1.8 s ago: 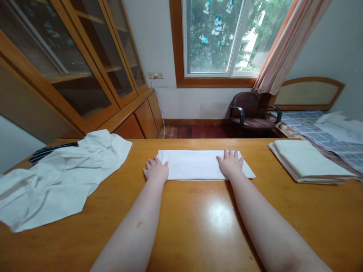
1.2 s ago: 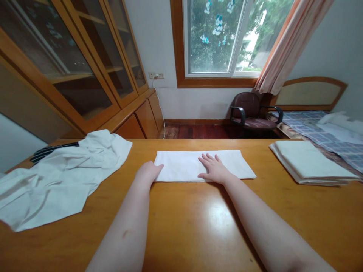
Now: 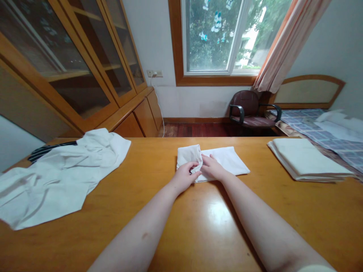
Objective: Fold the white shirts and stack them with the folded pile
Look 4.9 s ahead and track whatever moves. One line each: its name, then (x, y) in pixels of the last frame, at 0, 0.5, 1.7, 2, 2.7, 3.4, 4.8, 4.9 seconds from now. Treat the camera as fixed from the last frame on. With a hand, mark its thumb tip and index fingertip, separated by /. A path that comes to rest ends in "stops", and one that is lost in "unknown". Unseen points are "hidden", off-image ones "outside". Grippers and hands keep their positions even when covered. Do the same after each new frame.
folded white shirt: (211, 162) (209, 163) (202, 161) (199, 163) stops
left hand: (201, 173)/(200, 165) (205, 182)/(210, 174) (196, 176)/(191, 164) (183, 163)/(183, 159) (187, 165)/(188, 163) (182, 177)/(176, 182) (190, 197)/(194, 190) (191, 197)/(195, 183)
right hand: (199, 166)/(195, 158) (203, 157)/(204, 165) (199, 166)/(200, 156) (202, 163)/(211, 158) (203, 161)/(208, 162) (204, 161)/(206, 162) (212, 152)/(211, 151) (213, 151)/(211, 150)

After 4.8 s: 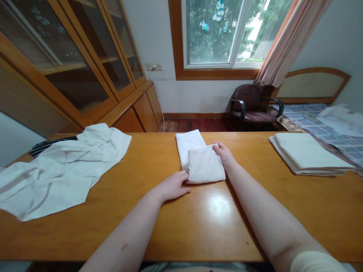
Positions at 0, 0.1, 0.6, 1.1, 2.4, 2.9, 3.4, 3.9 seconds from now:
left hand: (192, 190)/(195, 183) (192, 190)/(196, 177) (194, 192)/(196, 185) (189, 174)/(190, 175) (181, 165)/(181, 156) (192, 172)/(194, 159) (197, 177)/(191, 158) (191, 169)/(189, 158)
right hand: (213, 146)/(212, 145) (214, 146)/(213, 145) (221, 155)/(216, 155) (209, 149)/(208, 152) (207, 153)/(207, 150) (206, 154)/(204, 154) (202, 157)/(203, 153) (206, 151)/(205, 146)

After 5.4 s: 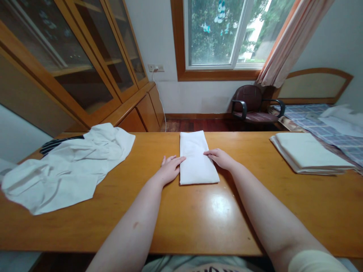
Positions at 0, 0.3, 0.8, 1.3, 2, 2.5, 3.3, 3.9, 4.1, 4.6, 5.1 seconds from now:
folded white shirt: (196, 158) (196, 157) (192, 158) (193, 160) (196, 157) (190, 153) (192, 152) (192, 158) (190, 159) stops
left hand: (181, 166)/(186, 159) (181, 163)/(186, 159) (178, 160)/(181, 159) (177, 169)/(183, 160) (182, 168)/(188, 159) (179, 159)/(180, 158) (182, 160)/(180, 153) (180, 157)/(179, 158) (178, 158)/(176, 153) (178, 156)/(175, 151) (194, 168)/(186, 152)
right hand: (209, 155)/(203, 155) (212, 157)/(204, 154) (207, 161)/(201, 158) (207, 163)/(201, 159) (207, 158)/(204, 159) unknown

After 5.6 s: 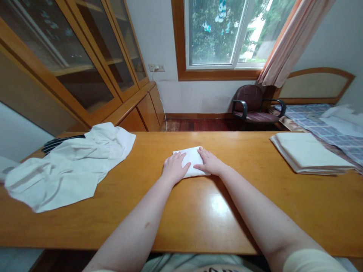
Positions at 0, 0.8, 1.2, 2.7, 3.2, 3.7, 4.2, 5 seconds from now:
folded white shirt: (191, 162) (193, 172) (194, 172) (194, 172) (194, 171) stops
left hand: (190, 163)/(186, 154) (180, 157)/(182, 156) (182, 157)/(184, 153) (190, 165)/(189, 156) (189, 163)/(186, 155) (184, 161)/(184, 153) unknown
right hand: (194, 167)/(197, 151) (205, 152)/(205, 155) (205, 153)/(205, 155) (202, 191)/(199, 156) (200, 189)/(200, 156) (186, 182)/(191, 156) (189, 188)/(195, 159) (197, 169)/(202, 160)

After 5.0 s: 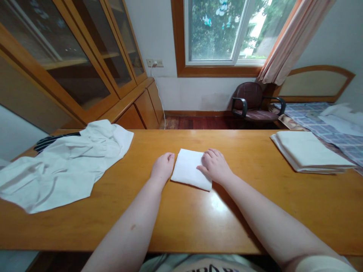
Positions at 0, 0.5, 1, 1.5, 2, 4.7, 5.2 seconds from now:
folded white shirt: (192, 168) (196, 172) (194, 169) (195, 169) (195, 172) hidden (311, 142)
left hand: (173, 154)/(175, 158) (176, 157)/(175, 163) (185, 160)/(185, 155) (186, 168)/(189, 150) (186, 172)/(190, 151) (183, 158)/(185, 154) (183, 159)/(186, 155)
right hand: (197, 168)/(202, 159) (201, 162)/(208, 161) (202, 159)/(206, 160) (206, 158)/(204, 150) (206, 170)/(198, 164) unknown

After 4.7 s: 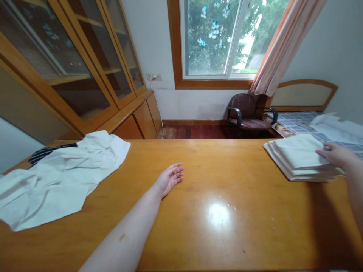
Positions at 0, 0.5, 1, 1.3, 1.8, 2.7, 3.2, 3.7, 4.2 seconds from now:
folded white shirt: hidden (299, 151) (297, 154) (307, 154) stops
crumpled white shirt: (65, 178) (65, 178) (65, 178) (65, 178) (65, 178) (69, 175) (71, 175) (113, 176) (124, 173)
left hand: (178, 169)/(180, 164) (178, 170)/(181, 166) (179, 169)/(182, 166) (177, 169)/(180, 166) (165, 164)/(166, 161) (132, 166)/(122, 167) (117, 160)/(112, 158) (141, 161)/(137, 154) (121, 160)/(115, 160)

